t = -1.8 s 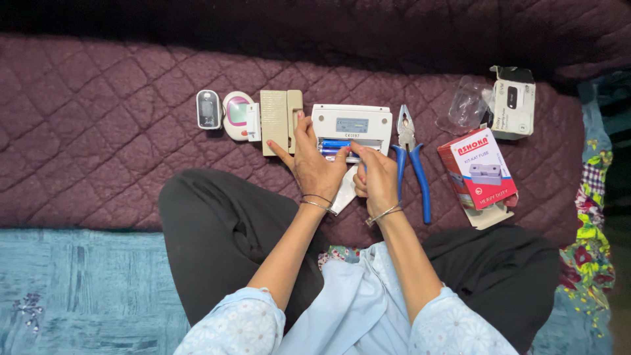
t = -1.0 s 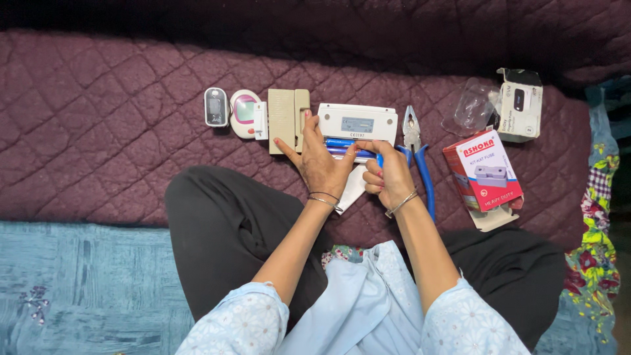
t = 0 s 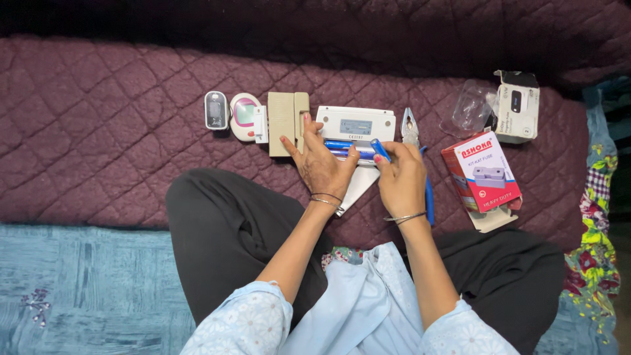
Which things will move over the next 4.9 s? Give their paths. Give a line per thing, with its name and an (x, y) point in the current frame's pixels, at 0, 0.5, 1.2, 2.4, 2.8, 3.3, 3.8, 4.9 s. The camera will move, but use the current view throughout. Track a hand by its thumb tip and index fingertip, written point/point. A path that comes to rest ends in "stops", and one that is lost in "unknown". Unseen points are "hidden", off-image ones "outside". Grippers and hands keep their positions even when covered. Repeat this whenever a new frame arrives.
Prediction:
blue AA battery: (380, 150) (365, 147) (366, 144) (364, 146) (362, 145) (367, 146) (366, 143) (381, 144)
right hand: (378, 158)/(383, 148) (372, 152)/(369, 146) (379, 149)/(374, 144) (374, 159)/(368, 146) (368, 151)/(365, 149) (367, 148)/(383, 136) (372, 150)/(380, 137) (386, 150)/(380, 134)

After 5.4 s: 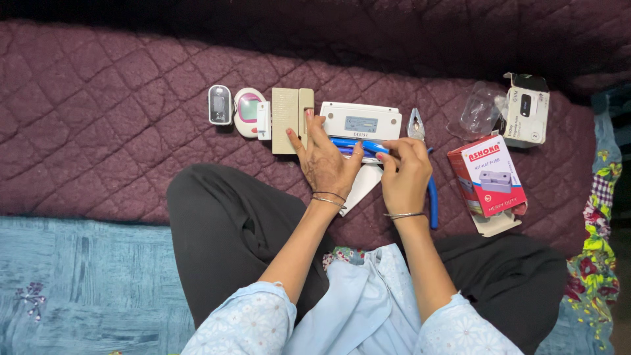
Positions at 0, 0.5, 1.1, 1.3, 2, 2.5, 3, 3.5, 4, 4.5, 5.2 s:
blue AA battery: (376, 148) (373, 148) (369, 149) (368, 149) (359, 145) stops
left hand: (360, 145)/(313, 114) (359, 145)/(324, 124) (356, 145)/(311, 115) (355, 146)/(305, 114) (346, 146)/(312, 122) (347, 145)/(315, 119) (345, 142)/(328, 101) (341, 132)/(333, 99) (335, 129)/(332, 99) (334, 126)/(332, 97) (343, 135)/(334, 97)
right hand: (385, 155)/(386, 144) (382, 149)/(389, 145) (378, 153)/(386, 150) (378, 153)/(382, 148) (363, 149)/(364, 144) (365, 145)/(396, 120) (367, 145)/(386, 116) stops

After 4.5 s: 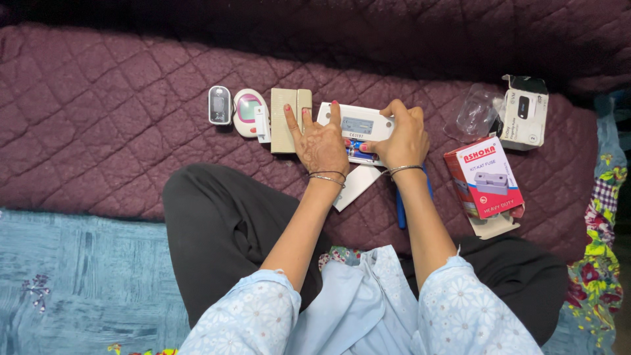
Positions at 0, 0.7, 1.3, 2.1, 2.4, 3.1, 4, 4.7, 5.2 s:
white electronic device with battery compartment: (356, 134) (356, 133) (357, 131) (357, 130) (357, 131) (358, 130) (368, 130) stops
blue AA battery: (348, 143) (347, 143) (347, 142) (347, 140) (347, 140) (347, 140) hidden (366, 223) (345, 151)
blue AA battery: (363, 146) (364, 146) (364, 145) (369, 143) (369, 143) (369, 143) (381, 229) (375, 232) (372, 233)
left hand: (336, 129)/(334, 99) (345, 138)/(336, 100) (349, 142)/(335, 99) (347, 132)/(335, 99) (346, 132)/(333, 100) (347, 134)/(334, 101) (351, 230)/(351, 229) (363, 230)/(367, 219) (344, 162)/(348, 133)
right hand: (363, 148)/(386, 117) (364, 149)/(387, 115) (364, 148)/(386, 113) (373, 134)/(386, 110) (380, 138)/(386, 108) (379, 152)/(381, 115) (378, 224)/(382, 214) (384, 239)/(383, 237) (372, 240)/(371, 230)

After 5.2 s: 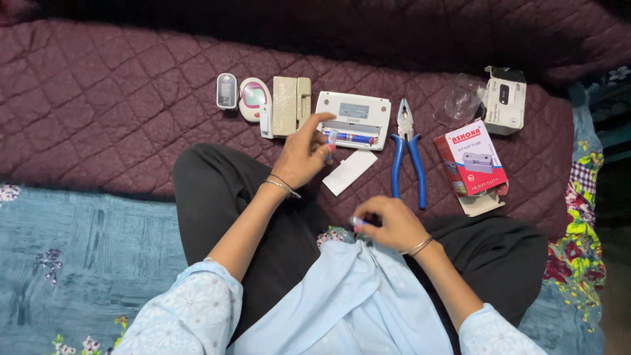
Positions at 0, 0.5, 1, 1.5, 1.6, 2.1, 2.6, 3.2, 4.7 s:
blue AA battery: (331, 139) (320, 121) (316, 134) (308, 130) (307, 130) (313, 130) (326, 132) (350, 142) (363, 135)
blue AA battery: (358, 222) (355, 156) (350, 139) (339, 131) stops
left hand: (330, 149)/(334, 121) (320, 125)/(329, 110) (323, 141)/(324, 119) (315, 139)/(313, 106) (315, 140)/(313, 107) (320, 144)/(316, 107) (333, 147)/(333, 114) (331, 149)/(342, 119) (332, 140)/(313, 121)
right hand: (360, 230)/(359, 219) (364, 158)/(368, 149) (360, 142)/(366, 140) (347, 137)/(357, 136) (345, 136)/(356, 136) (350, 138)/(358, 134) (356, 135)/(364, 132) (361, 144)/(361, 134) (374, 140)/(376, 130)

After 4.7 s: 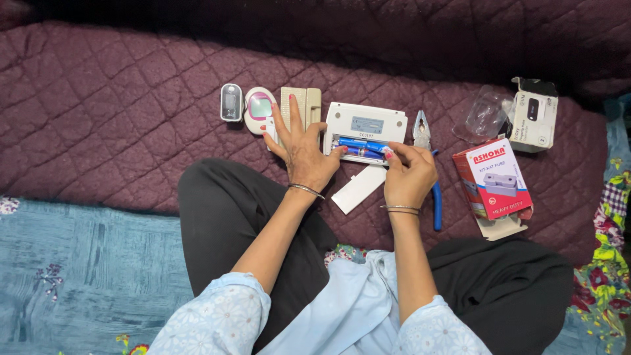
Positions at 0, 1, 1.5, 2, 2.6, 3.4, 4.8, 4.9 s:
left hand: (346, 153)/(327, 133) (342, 147)/(326, 134) (340, 149)/(327, 135) (344, 149)/(328, 136) (347, 150)/(329, 134) (348, 153)/(341, 137) (355, 153)/(351, 152) (352, 154)/(351, 151)
right hand: (390, 153)/(393, 144) (390, 157)/(398, 145) (382, 161)/(388, 150) (373, 166)/(383, 149) (379, 161)/(392, 142) (365, 158)/(367, 146) (381, 157)/(377, 143) (383, 156)/(379, 143)

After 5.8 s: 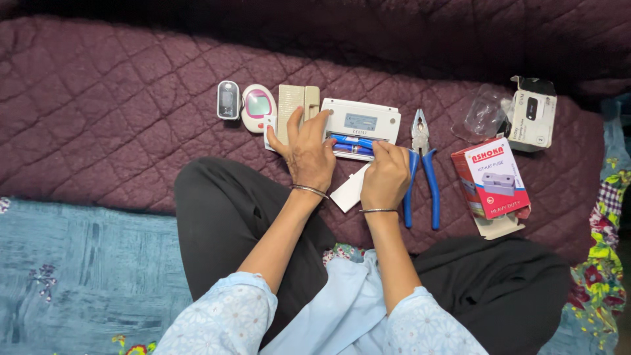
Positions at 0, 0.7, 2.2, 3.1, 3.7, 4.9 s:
white battery cover: (351, 189) (351, 189) (351, 189) (355, 189) (370, 173) (370, 168)
left hand: (332, 143)/(327, 114) (360, 147)/(325, 107) (356, 144)/(329, 109) (356, 143)/(326, 90) (349, 143)/(336, 104) (356, 139)/(340, 106)
right hand: (378, 157)/(374, 143) (373, 160)/(374, 143) (381, 151)/(376, 147) (372, 200)/(355, 181) (372, 186)/(369, 177) (377, 178)/(392, 182)

